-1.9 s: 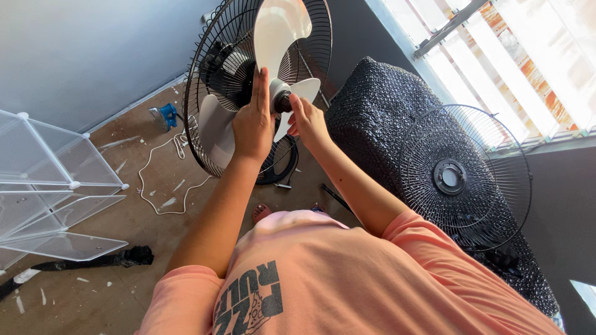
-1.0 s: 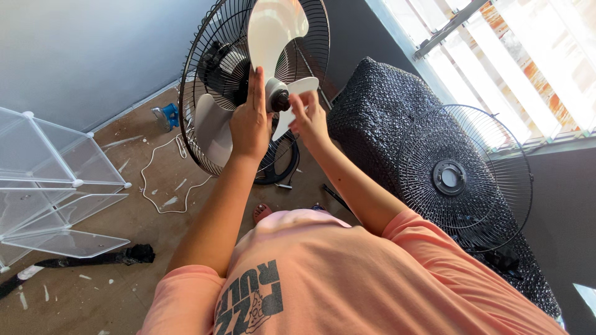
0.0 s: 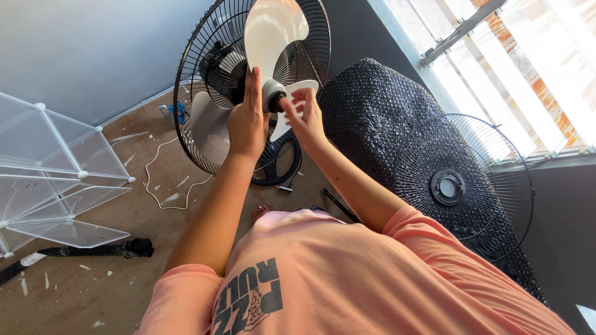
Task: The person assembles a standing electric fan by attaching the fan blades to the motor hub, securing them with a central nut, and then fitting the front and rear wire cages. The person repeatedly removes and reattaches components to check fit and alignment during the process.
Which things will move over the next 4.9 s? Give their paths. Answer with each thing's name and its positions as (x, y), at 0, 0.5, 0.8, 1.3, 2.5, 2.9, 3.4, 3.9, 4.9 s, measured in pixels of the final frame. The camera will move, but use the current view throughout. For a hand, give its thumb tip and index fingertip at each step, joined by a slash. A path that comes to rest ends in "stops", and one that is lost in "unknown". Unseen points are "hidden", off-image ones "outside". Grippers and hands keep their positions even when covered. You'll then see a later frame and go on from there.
black round blade cap: (277, 101) (277, 101) (275, 101) (275, 101) (287, 108) (302, 110) (383, 139) (421, 189) (409, 201)
white three-blade fan propeller: (271, 95) (271, 95) (269, 93) (269, 92) (259, 92) (251, 102) stops
left hand: (268, 114)/(254, 68) (266, 114)/(252, 67) (264, 114)/(251, 67) (264, 115)/(249, 67) (258, 114)/(251, 73) (273, 118)/(251, 79) (358, 137)/(365, 99) (392, 176)/(417, 157) (385, 179)/(407, 166)
right hand: (283, 102)/(294, 94) (275, 109)/(289, 100) (285, 95)/(283, 115) (274, 112)/(282, 94) (291, 104)/(297, 110) (309, 105)/(312, 111) (386, 139)/(388, 138) (417, 195)/(426, 184) (402, 204)/(412, 192)

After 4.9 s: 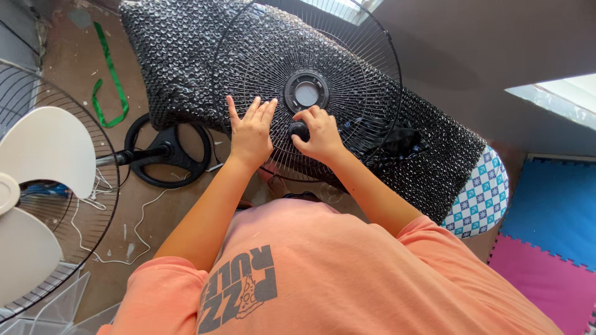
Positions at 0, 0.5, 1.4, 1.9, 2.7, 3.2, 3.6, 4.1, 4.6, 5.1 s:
black round blade cap: (299, 131) hidden hidden hidden hidden hidden hidden hidden hidden (298, 151)
white three-blade fan propeller: (7, 193) (7, 193) (7, 193) (3, 180) outside (6, 175) (15, 172) (18, 174) (46, 143) (214, 100)
left hand: (262, 125)/(273, 98) (193, 128)/(181, 95) (43, 201)/outside (63, 181)/outside (69, 175)/outside (78, 172)/(2, 164) (80, 173)/(1, 164) (85, 172)/(7, 160) (94, 144)/(40, 116) (216, 111)/(187, 68)
right hand: (295, 138)/(296, 120) (227, 106)/(222, 83) (49, 146)/(7, 111) (64, 155)/(17, 125) (60, 160)/(23, 132) (77, 163)/(22, 127) (89, 163)/(29, 119) (91, 161)/(35, 117) (122, 138)/(77, 75) (232, 118)/(243, 49)

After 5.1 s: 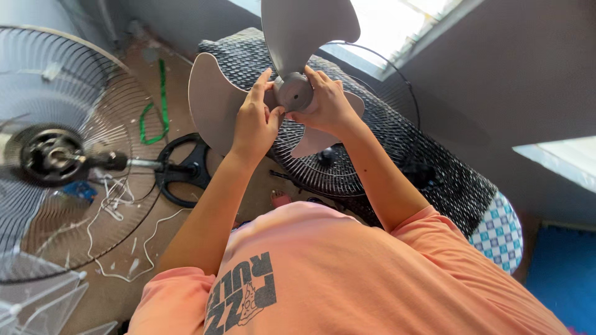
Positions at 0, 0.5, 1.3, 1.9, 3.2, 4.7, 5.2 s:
white three-blade fan propeller: (293, 92) (355, 108) (366, 112) (368, 112) (323, 125) stops
black ring lock nut: (52, 156) (52, 156) (52, 156) (52, 156) (52, 156) (88, 135) (82, 139)
black rear wire fan guard: (50, 155) (50, 155) (50, 155) (50, 155) (50, 155) (26, 151) (29, 149)
left hand: (280, 110)/(267, 71) (333, 119)/(334, 99) (340, 123)/(341, 108) (344, 122)/(343, 108) (152, 146)/(132, 126) outside outside
right hand: (289, 120)/(306, 65) (338, 127)/(358, 97) (349, 121)/(361, 114) (350, 123)/(367, 111) (166, 124)/(168, 101) (103, 141)/(124, 116) (122, 147)/(109, 121)

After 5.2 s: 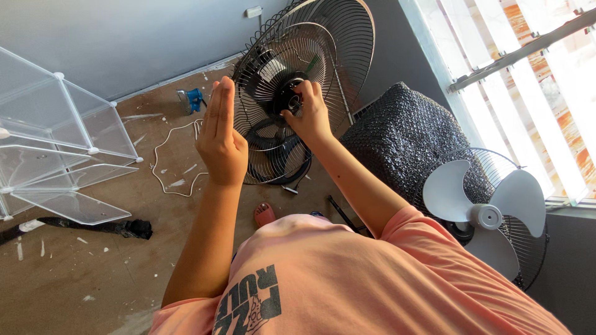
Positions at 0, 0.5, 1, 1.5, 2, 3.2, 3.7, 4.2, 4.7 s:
left hand: (222, 116)/(227, 80) (225, 115)/(232, 84) (232, 119)/(240, 88) (231, 118)/(239, 87) (233, 119)/(241, 85) (233, 119)/(242, 85) (238, 116)/(246, 86) stops
right hand: (286, 114)/(297, 92) (297, 121)/(287, 118) (308, 96)/(305, 105) (285, 120)/(286, 112) (319, 90)/(315, 91) (321, 93)/(306, 104) (299, 105)/(298, 98) (323, 89)/(329, 87) (300, 99)/(311, 96)

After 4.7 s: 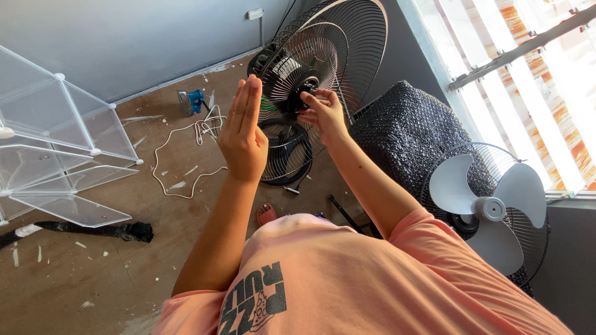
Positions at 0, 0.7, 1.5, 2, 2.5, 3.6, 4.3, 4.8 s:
black ring lock nut: (307, 95) (316, 103) (356, 122) (446, 196) (407, 230) hidden (417, 223) (417, 223)
black rear wire fan guard: (304, 91) (299, 89) (275, 110) (275, 110) (275, 110) (275, 110) (275, 110) (258, 65)
left hand: (246, 111)/(256, 80) (236, 106)/(237, 70) (327, 127)/(335, 105) (410, 191)/(445, 187) (403, 210)/(434, 207) (403, 188)/(429, 185) (298, 142)/(310, 116) (220, 138)/(183, 117)
right hand: (304, 95)/(314, 92) (308, 112)/(318, 93) (345, 131)/(356, 108) (430, 199)/(455, 185) (392, 237)/(413, 224) (421, 206)/(446, 197) (369, 90)/(391, 71) (328, 40)/(349, 7)

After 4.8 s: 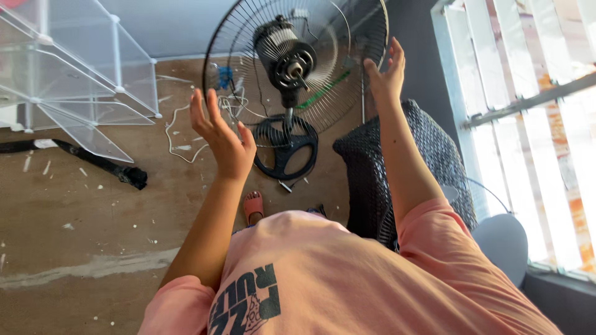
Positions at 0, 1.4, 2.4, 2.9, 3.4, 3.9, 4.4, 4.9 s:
black rear wire fan guard: (294, 67) (307, 54) (423, 113) (479, 236) (465, 282) (453, 282) stops
left hand: (238, 124)/(210, 93) (222, 94)/(219, 67) (314, 74)/(327, 41) (413, 141)/(440, 128) (427, 184)/(453, 179) (419, 189)/(446, 184) (424, 197)/(452, 191) (413, 189)/(447, 178)
right hand: (367, 63)/(395, 38) (383, 62)/(402, 41) (504, 160)/(535, 149) (532, 311)/(557, 313) outside outside outside (487, 303)/(530, 312)

